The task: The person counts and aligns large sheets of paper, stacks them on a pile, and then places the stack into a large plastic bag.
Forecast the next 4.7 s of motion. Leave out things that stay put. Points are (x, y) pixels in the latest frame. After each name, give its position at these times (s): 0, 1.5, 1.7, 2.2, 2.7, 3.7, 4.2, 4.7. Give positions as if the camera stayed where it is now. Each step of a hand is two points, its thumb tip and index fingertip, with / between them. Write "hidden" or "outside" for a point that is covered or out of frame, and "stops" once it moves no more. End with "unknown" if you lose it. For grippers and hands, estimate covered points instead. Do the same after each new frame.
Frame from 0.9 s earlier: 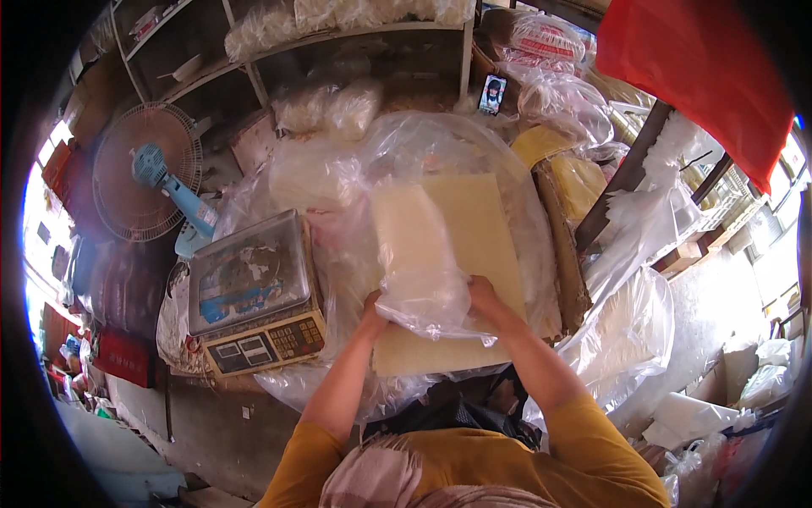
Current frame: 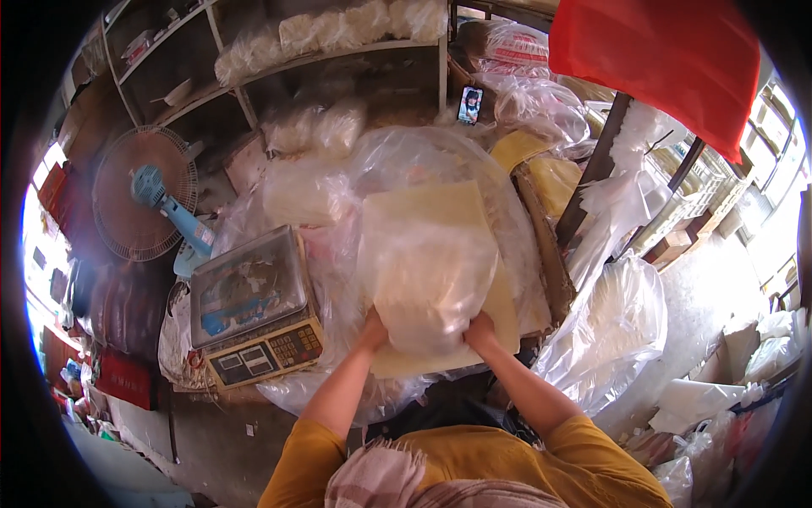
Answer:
clear plastic bag of pale sheets: (426, 277) (411, 271) (414, 274) (414, 280) (411, 278) (410, 278) (415, 278) (407, 291)
left hand: (395, 307)/(397, 305) (442, 363)/(448, 353) (434, 371)/(436, 358) (437, 370)/(442, 366) (391, 353)/(391, 340) (434, 355)/(433, 352) (411, 323)/(404, 313) (370, 359)/(373, 347)
right hand: (466, 325)/(463, 317) (429, 377)/(412, 368) (440, 345)/(432, 333) (449, 373)/(459, 370) (470, 348)/(468, 345) (445, 359)/(440, 353) (438, 297)/(440, 294) (447, 300)/(429, 300)

